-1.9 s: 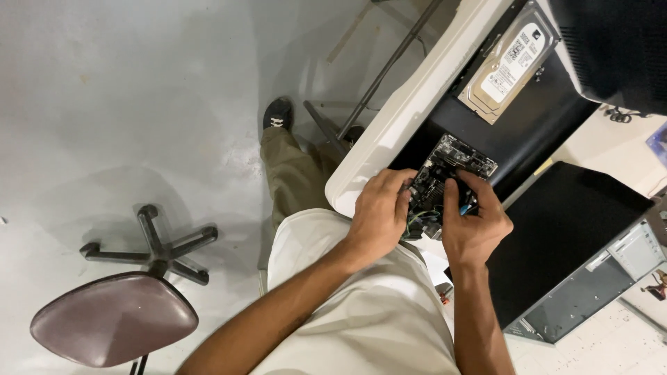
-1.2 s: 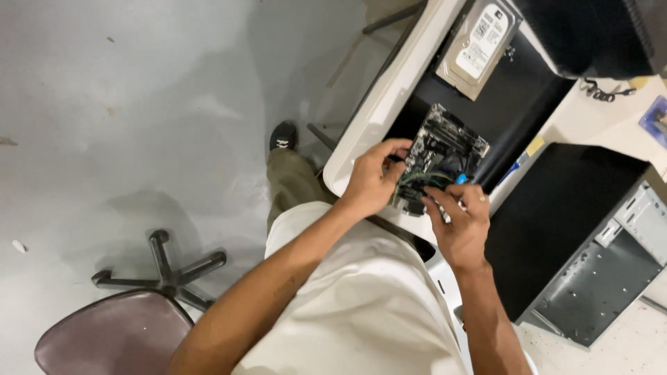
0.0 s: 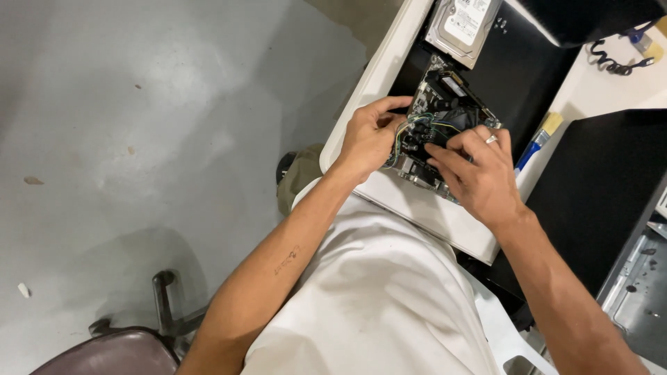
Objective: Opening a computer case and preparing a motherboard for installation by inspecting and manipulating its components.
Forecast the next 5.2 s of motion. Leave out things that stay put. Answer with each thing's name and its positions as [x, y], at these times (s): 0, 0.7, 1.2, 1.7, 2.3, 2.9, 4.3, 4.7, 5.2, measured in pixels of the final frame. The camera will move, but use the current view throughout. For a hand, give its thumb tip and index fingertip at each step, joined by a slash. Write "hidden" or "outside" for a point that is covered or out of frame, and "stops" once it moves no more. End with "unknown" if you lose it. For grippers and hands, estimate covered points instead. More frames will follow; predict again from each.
black motherboard with CPU fan: [446, 130] [443, 133] [447, 137] [461, 125] [467, 119] [465, 115] [501, 137] [504, 135] [510, 142]
left hand: [406, 120]/[413, 102] [393, 120]/[395, 112] [391, 123]/[393, 121] [390, 125]/[398, 125] [408, 108]/[406, 117] [405, 108]/[405, 114] [372, 144]/[370, 151] [377, 144]/[372, 152] [387, 145]/[388, 151]
right hand: [434, 154]/[433, 150] [455, 173]/[456, 169] [491, 150]/[490, 143] [494, 113]/[522, 87] [488, 130]/[491, 127] [490, 123]/[492, 125] [540, 81]/outside [546, 80]/outside [569, 94]/[666, 85]

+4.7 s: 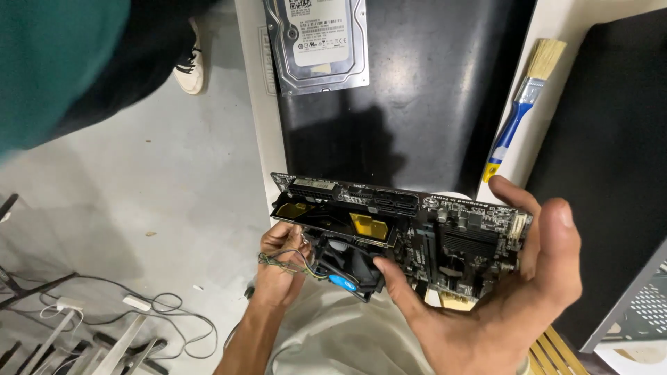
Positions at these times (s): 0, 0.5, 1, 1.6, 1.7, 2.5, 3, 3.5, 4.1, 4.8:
black motherboard with CPU fan: [396, 237] [412, 230] [377, 204] [353, 204] [352, 202] [329, 207] [314, 212] [314, 210] [321, 202] [319, 209]
left hand: [301, 229]/[298, 242] [309, 228]/[313, 232] [297, 205]/[303, 211] [306, 188]/[284, 199] [306, 191]/[285, 196] [302, 216]/[282, 203] [295, 223]/[271, 209] [299, 240]/[271, 194] [303, 232]/[269, 190] [306, 237]/[265, 196]
right hand: [370, 255]/[560, 210] [418, 245]/[595, 175] [394, 191]/[484, 117] [360, 184]/[445, 121] [362, 182]/[449, 122] [302, 198]/[298, 205] [301, 189]/[289, 155] [322, 209]/[310, 132] [346, 237]/[343, 146] [310, 175]/[299, 188]

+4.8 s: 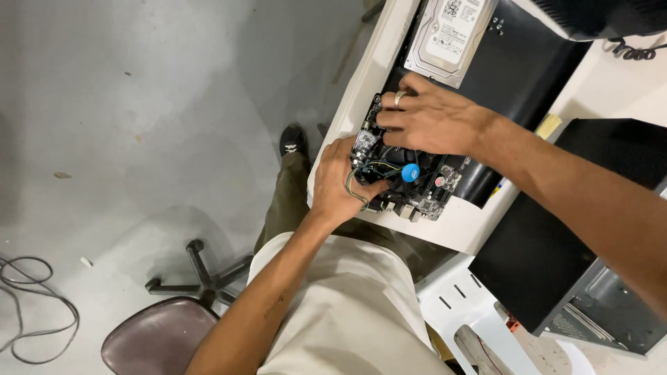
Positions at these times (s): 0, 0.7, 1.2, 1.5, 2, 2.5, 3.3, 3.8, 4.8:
black motherboard with CPU fan: [409, 161] [409, 159] [409, 161] [413, 161] [420, 162] [417, 163] [424, 164] [428, 163] [422, 167]
left hand: [388, 181]/[363, 137] [387, 184]/[363, 143] [389, 184]/[364, 143] [391, 185]/[367, 143] [396, 183]/[374, 141] [397, 184]/[371, 142] [402, 185]/[375, 141] [403, 184]/[374, 141] [393, 189]/[372, 147]
right hand: [406, 135]/[400, 139] [409, 131]/[400, 135] [400, 134]/[393, 135] [453, 144]/[450, 138] [438, 152]/[444, 159] [433, 160]/[451, 160] [448, 155]/[447, 158] [449, 158]/[445, 156] [424, 200]/[427, 194]

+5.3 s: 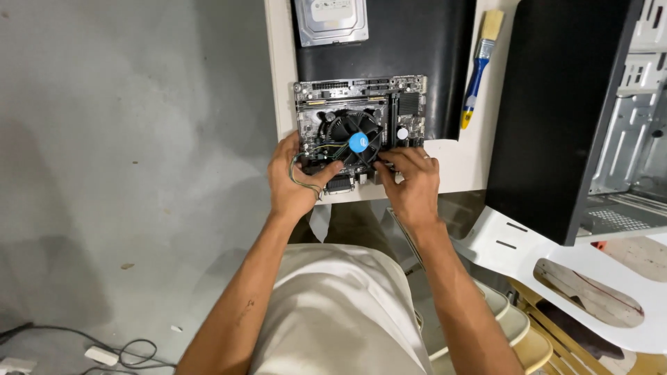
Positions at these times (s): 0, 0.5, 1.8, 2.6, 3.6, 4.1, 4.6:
left hand: [345, 163]/[308, 134] [330, 163]/[305, 136] [305, 156]/[303, 133] [314, 161]/[303, 135] [271, 167]/[266, 144] [269, 184]/[252, 147] [285, 162]/[256, 124]
right hand: [376, 162]/[379, 159] [373, 162]/[382, 165] [321, 173]/[324, 175] [354, 170]/[343, 126] [302, 186]/[305, 154] [258, 198]/[249, 198] [273, 175]/[265, 166]

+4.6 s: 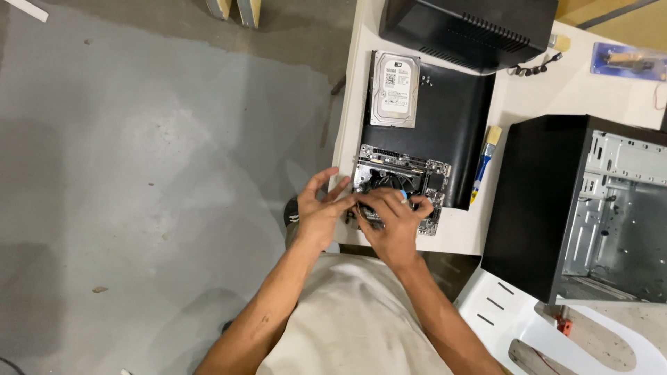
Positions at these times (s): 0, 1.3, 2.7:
left hand: [355, 200]/[336, 170] [342, 184]/[344, 174] [341, 186]/[343, 176]
right hand: [356, 206]/[357, 198] [361, 166]/[362, 172] [358, 166]/[358, 171]

